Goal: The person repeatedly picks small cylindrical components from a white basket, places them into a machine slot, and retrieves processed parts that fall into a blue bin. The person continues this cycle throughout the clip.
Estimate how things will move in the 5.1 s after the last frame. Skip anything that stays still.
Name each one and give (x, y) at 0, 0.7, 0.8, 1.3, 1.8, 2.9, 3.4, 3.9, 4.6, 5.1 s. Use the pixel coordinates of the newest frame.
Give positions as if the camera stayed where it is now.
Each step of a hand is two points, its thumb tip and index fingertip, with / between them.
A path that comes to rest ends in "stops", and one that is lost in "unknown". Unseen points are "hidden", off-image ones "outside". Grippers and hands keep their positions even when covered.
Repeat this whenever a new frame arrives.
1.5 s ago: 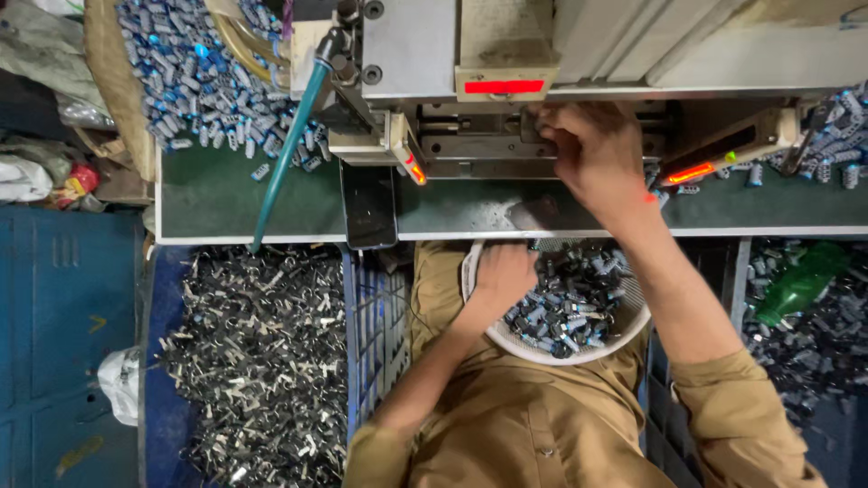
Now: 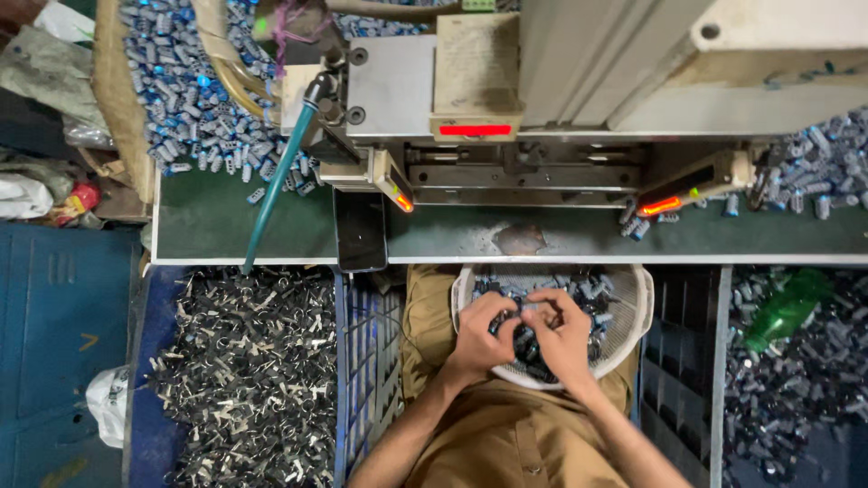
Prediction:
small blue-grey cylindrical component: (528, 309) (563, 284) (559, 267) hidden hidden hidden hidden hidden hidden hidden
small blue-grey cylindrical component: hidden hidden hidden hidden hidden (512, 319) (508, 303) (516, 292) hidden hidden
left hand: (510, 316)/(508, 311) (492, 327)/(491, 317) (492, 317)/(492, 310) (518, 312)/(513, 315) (521, 299)/(517, 303) (504, 319)/(508, 315) (497, 310)/(494, 303) (471, 315)/(483, 305) (508, 340)/(504, 327) (532, 322)/(529, 311)
right hand: (526, 310)/(534, 295) (558, 299)/(572, 282) (556, 281)/(575, 264) (539, 163)/(528, 153) (646, 229)/(674, 222) (554, 299)/(563, 276) (512, 307)/(521, 292) (516, 292)/(528, 282) (514, 162)/(508, 153) (538, 258)/(528, 254)

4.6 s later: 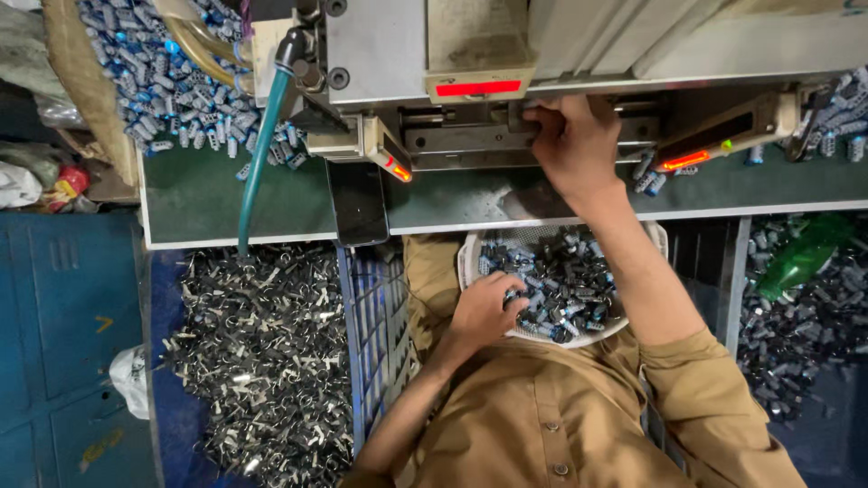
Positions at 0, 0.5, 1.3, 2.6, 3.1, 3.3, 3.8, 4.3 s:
left hand: (527, 302)/(522, 288) (551, 283)/(548, 272) (648, 451)/(748, 455) (551, 273)/(552, 254) (531, 279)/(532, 263) (531, 279)/(536, 283) (521, 278)/(520, 284) (527, 282)/(526, 283)
right hand: (547, 108)/(543, 97) (567, 218)/(559, 214) (648, 224)/(655, 231) (627, 275)/(641, 271) (559, 266)/(560, 251) (550, 281)/(555, 264) (776, 157)/(824, 124) (645, 248)/(658, 230)

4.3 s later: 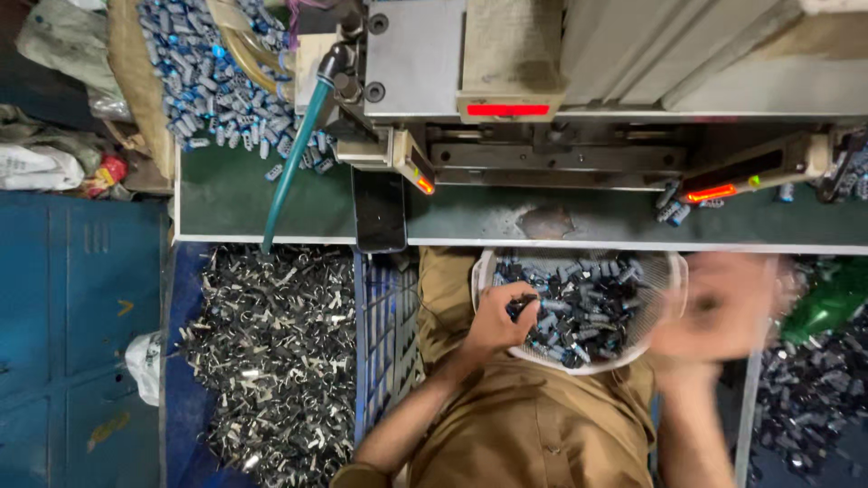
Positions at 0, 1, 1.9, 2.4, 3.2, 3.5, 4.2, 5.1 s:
black clip with metal prongs: (517, 308) (486, 233) (492, 234) (494, 235) (494, 287) (493, 288) hidden hidden
left hand: (538, 305)/(537, 306) (517, 225)/(490, 239) (519, 220)/(490, 235) (520, 220)/(493, 234) (516, 280)/(515, 277) (520, 283)/(518, 272) (504, 219)/(503, 227) (513, 217)/(505, 223)
right hand: (660, 282)/(675, 265) (584, 184)/(609, 184) (751, 211)/(787, 180) (784, 185)/(794, 165) (529, 289)/(536, 281) (533, 282)/(547, 271) (582, 144)/(579, 150) (767, 205)/(810, 177)

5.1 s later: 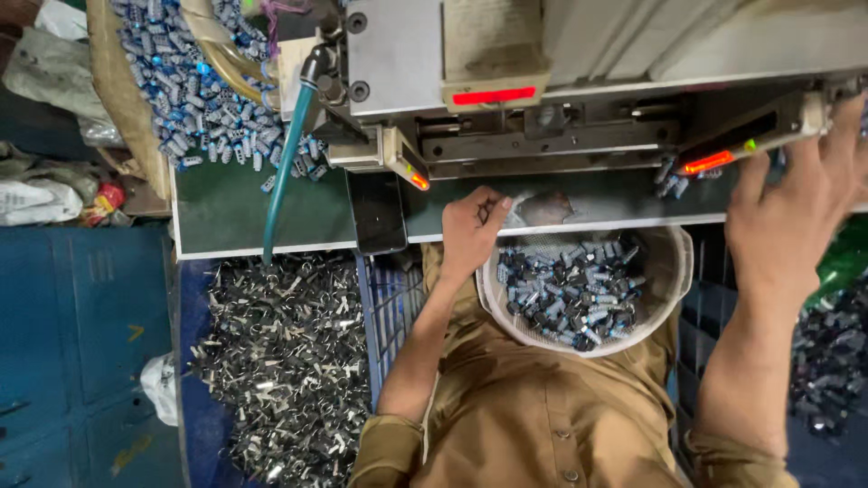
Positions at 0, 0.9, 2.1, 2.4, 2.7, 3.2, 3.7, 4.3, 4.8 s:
small blue-grey cylindrical component: hidden hidden (556, 270) (582, 252) (585, 147) (559, 227) (546, 254) (549, 253) hidden
left hand: (508, 199)/(501, 206) (558, 281)/(554, 283) (544, 279)/(542, 274) (515, 270)/(513, 267) (524, 229)/(500, 244) (498, 232)/(494, 247) (523, 256)/(519, 250) (518, 290)/(523, 272) (340, 307)/(356, 293)
right hand: (765, 153)/(806, 118) (612, 251)/(622, 241) (556, 280)/(572, 268) (584, 251)/(596, 250) (582, 160)/(608, 141) (553, 229)/(573, 209) (547, 255)/(551, 244) (550, 255)/(566, 245) (578, 128)/(575, 120)

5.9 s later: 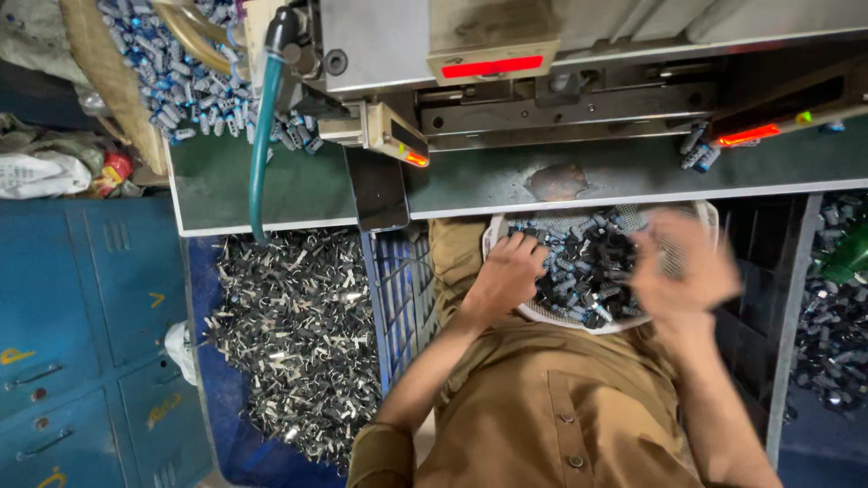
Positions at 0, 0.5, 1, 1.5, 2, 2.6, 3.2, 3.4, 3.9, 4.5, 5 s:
small blue-grey cylindrical component: hidden hidden hidden hidden hidden hidden hidden hidden hidden (546, 253) (561, 235)
black clip with metal prongs: hidden hidden hidden hidden (517, 253) (496, 186) (494, 176) (496, 189) (496, 190) (502, 254) (513, 257)
left hand: (542, 272)/(544, 258) (588, 228)/(581, 217) (629, 239)/(641, 213) (568, 253)/(565, 240) (541, 250)/(537, 246) (523, 177)/(499, 191) (521, 172)/(498, 185) (523, 176)/(496, 192) (522, 179)/(498, 191) (526, 239)/(538, 249) (543, 243)/(534, 235)
right hand: (638, 226)/(650, 219) (852, 137)/outside (742, 198)/(756, 191) (586, 249)/(586, 237) (595, 221)/(618, 213) (574, 69)/(568, 76) (837, 166)/outside (854, 163)/outside (824, 166)/(830, 157) (528, 250)/(536, 236) (560, 239)/(579, 223)

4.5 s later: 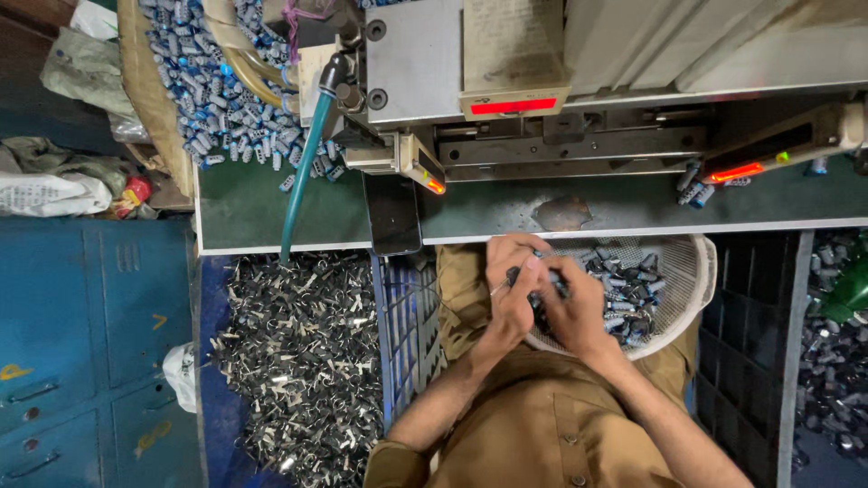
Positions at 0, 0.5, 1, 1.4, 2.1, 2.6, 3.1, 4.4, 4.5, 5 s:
small blue-grey cylindrical component: (553, 277) (567, 260) (580, 246) hidden hidden hidden hidden hidden hidden hidden
small blue-grey cylindrical component: hidden hidden hidden hidden hidden (550, 277) (570, 282) (597, 193) hidden hidden
left hand: (536, 262)/(546, 272) (551, 266)/(543, 259) (517, 260)/(510, 257) (485, 321)/(488, 307) (556, 270)/(556, 263) (542, 282)/(549, 270) (561, 283)/(561, 277) (546, 265)/(551, 283) (548, 267)/(553, 290) (553, 275)/(552, 290)
right hand: (535, 275)/(543, 261) (565, 265)/(584, 250) (575, 253)/(593, 227) (594, 108)/(588, 110) (621, 251)/(613, 249) (819, 177)/(805, 168) (606, 285)/(605, 272) (607, 196)/(624, 192) (605, 156)/(609, 146) (636, 187)/(621, 158)

